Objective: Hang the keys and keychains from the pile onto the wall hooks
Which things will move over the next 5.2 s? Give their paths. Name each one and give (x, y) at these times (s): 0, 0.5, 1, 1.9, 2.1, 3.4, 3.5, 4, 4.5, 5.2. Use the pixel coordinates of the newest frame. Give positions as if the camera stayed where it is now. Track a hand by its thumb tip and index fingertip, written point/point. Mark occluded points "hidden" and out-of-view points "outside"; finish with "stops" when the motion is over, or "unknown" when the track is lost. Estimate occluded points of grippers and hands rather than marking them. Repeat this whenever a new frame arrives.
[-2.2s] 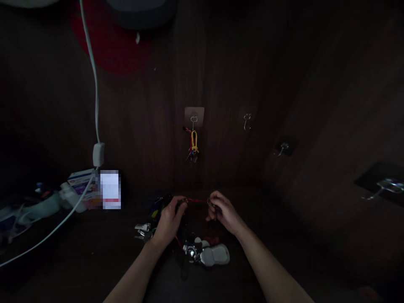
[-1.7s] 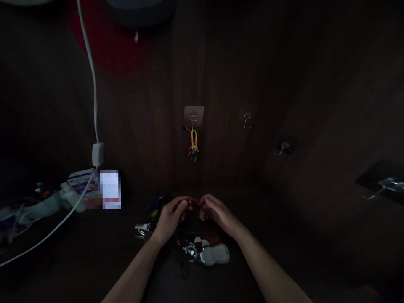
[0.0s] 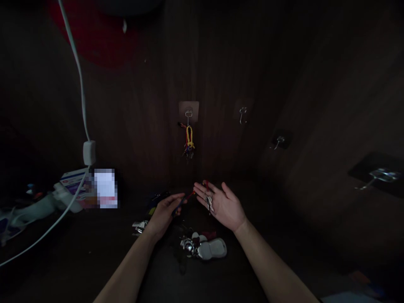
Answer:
multicolored braided tassel keychain: (197, 191) (196, 199) (189, 197) (190, 199) (194, 200) (198, 188) (197, 182) (180, 141) (181, 130) (182, 142)
left hand: (183, 199)/(185, 195) (200, 213)/(195, 205) (189, 203)/(192, 208) (188, 204)/(192, 202) (190, 207)/(192, 211) (186, 201)/(189, 204) (185, 201)/(187, 201) (175, 195)/(177, 189) (178, 198)/(180, 192) (180, 201)/(183, 196)
right hand: (220, 182)/(206, 183) (212, 186)/(198, 181) (209, 185)/(197, 183) (213, 184)/(201, 184) (213, 184)/(201, 184) (208, 178)/(203, 182) (204, 172)/(202, 180) (180, 126)/(182, 134) (192, 123)/(194, 131) (194, 141)/(194, 140)

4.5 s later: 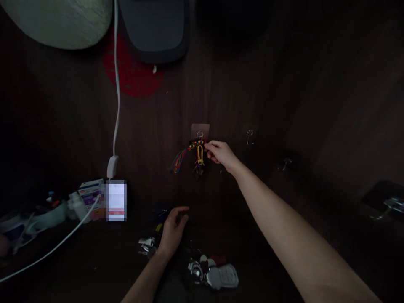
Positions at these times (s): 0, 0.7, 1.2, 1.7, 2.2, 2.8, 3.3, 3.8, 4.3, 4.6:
multicolored braided tassel keychain: (192, 148) (192, 159) stops
key on red cord loop: hidden hidden hidden hidden (205, 231) (201, 223) (201, 223) (202, 221) (209, 154) (202, 149)
left hand: (187, 216)/(188, 209) (188, 218)/(191, 213) (189, 222)/(194, 217) (194, 227)/(200, 225) (205, 234)/(207, 231) (201, 222)/(200, 227) (199, 219)/(200, 225) (198, 220)/(198, 226) (198, 231)/(203, 233) (198, 231)/(202, 233)
right hand: (203, 143)/(205, 151) (204, 159)/(204, 158) (221, 213)/(219, 214) (222, 250)/(217, 244) (207, 232)/(206, 233) (205, 226)/(203, 228) (209, 221)/(204, 225) (206, 223)/(204, 226) (210, 153)/(210, 156) (201, 147)/(202, 149)

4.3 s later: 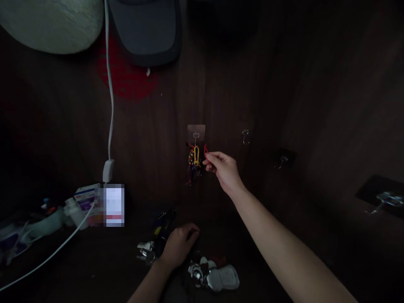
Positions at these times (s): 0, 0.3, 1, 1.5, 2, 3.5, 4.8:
key on red cord loop: (206, 154) (198, 149) (198, 157) stops
metal clasp keychain with keys and small charm: (196, 274) (196, 274) (196, 274) (196, 274) (196, 274) (196, 235) (175, 226)
gray key fob with round white tags: (223, 279) (223, 279) (223, 279) (223, 279) (222, 278) (218, 236) (225, 244)
left hand: (197, 232)/(202, 234) (197, 232)/(202, 234) (196, 233)/(201, 235) (193, 231)/(198, 229) (183, 225)/(187, 221) (194, 246)/(197, 244) (173, 211)/(172, 202)
right hand: (206, 154)/(207, 156) (197, 148)/(199, 149) (199, 164)/(200, 164) (207, 206)/(206, 204) (207, 266)/(202, 258) (236, 210)/(232, 208) (201, 223)/(196, 227)

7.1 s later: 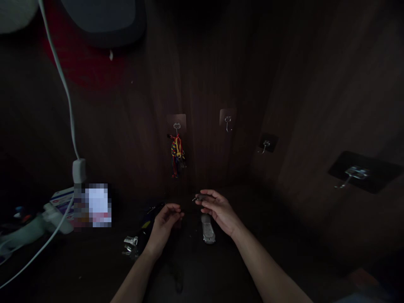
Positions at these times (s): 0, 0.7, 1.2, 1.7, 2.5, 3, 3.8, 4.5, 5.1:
metal clasp keychain with keys and small charm: (199, 199) (203, 201) (210, 193) (235, 150) (228, 150) (227, 145) stops
key ring with red tag: (217, 219) (217, 219) (217, 219) (217, 219) (217, 219) (216, 217) (216, 213) (226, 211) hidden
gray key fob with round white tags: (208, 229) (208, 229) (208, 229) (208, 229) (208, 229) (208, 229) (203, 224) (177, 215) (176, 228)
left hand: (180, 213)/(179, 208) (190, 221)/(190, 219) (180, 216)/(182, 214) (183, 218)/(185, 218) (184, 217)/(185, 217) (185, 218)/(187, 219) (216, 255)/(216, 243) (170, 212)/(175, 212) (173, 215)/(175, 215)
right hand: (203, 202)/(202, 194) (205, 195)/(204, 194) (214, 186)/(210, 187) (240, 131)/(234, 133) (230, 144)/(232, 142) (219, 184)/(218, 181) (212, 222)/(205, 209) (232, 215)/(226, 209) (228, 214)/(220, 209)

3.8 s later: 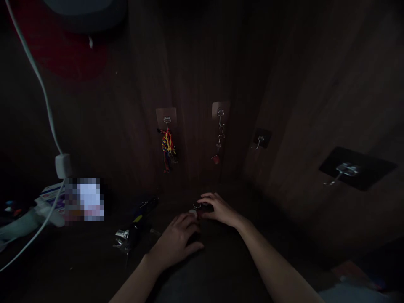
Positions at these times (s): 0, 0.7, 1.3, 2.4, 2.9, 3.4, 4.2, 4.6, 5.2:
key ring with red tag: (205, 208) (217, 206) hidden hidden (201, 200) (216, 200) (220, 197) stops
gray key fob with round white tags: (192, 219) (167, 209) (166, 222) (156, 225) (156, 225) (164, 224) (188, 228) stops
left hand: (202, 248)/(204, 236) (160, 207)/(165, 206) (163, 209)/(166, 209) (185, 215)/(187, 215) (162, 201)/(165, 199) (161, 215)/(165, 217) (175, 220)/(183, 216) (173, 217)/(178, 214) (173, 217)/(179, 215)
right hand: (202, 216)/(196, 203) (222, 210)/(217, 204) (218, 209)/(211, 204) (187, 210)/(186, 210) (201, 192)/(200, 197) (214, 185)/(214, 188) (224, 180)/(220, 177) (224, 178)/(219, 173) (224, 178)/(223, 174)

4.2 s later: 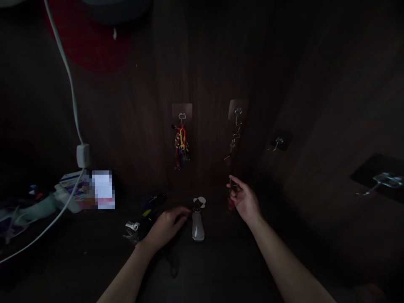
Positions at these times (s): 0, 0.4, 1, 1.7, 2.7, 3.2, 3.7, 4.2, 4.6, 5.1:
key ring with red tag: (232, 199) (231, 198) (232, 197) (246, 143) (237, 157) (235, 153) stops
gray key fob with round white tags: (198, 226) (198, 226) (198, 226) (198, 226) (198, 226) (198, 226) (199, 222) (216, 206) stops
black key fob: (143, 228) (143, 228) (143, 228) (143, 228) (143, 228) (144, 227) (144, 227) (147, 237) (190, 229) (194, 233)
left hand: (185, 218)/(193, 215) (183, 214)/(188, 212) (183, 215)/(189, 213) (184, 216)/(189, 216) (183, 217)/(189, 217) (162, 205)/(168, 202) (139, 239)/(146, 217) (140, 246)/(143, 241) (183, 237)/(186, 231) (144, 208)/(150, 197)
right hand: (237, 181)/(233, 178) (238, 179)/(233, 174) (239, 180)/(237, 175) (242, 127)/(248, 123) (234, 163)/(243, 154) (217, 200)/(214, 195) (195, 230)/(191, 231) (211, 209)/(210, 209) stops

